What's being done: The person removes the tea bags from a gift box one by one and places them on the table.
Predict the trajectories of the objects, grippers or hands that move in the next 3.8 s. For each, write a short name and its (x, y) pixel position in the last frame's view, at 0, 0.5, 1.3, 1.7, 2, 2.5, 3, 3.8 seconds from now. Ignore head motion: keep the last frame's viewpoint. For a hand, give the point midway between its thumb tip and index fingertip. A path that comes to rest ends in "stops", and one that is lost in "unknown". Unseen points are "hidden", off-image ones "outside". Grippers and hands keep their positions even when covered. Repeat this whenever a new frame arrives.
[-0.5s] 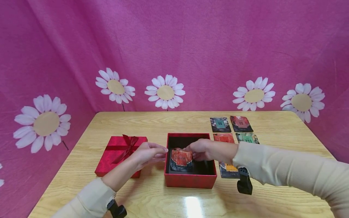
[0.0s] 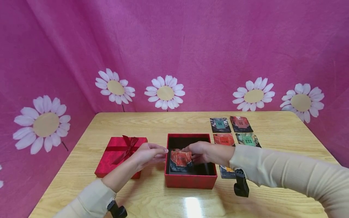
red and black tea bag: (181, 160) (180, 161) (173, 153) (175, 152) (176, 154) (181, 157) (188, 158) hidden
right hand: (185, 150) (185, 148) (177, 149) (180, 148) (184, 149) (189, 150) (198, 150) unknown

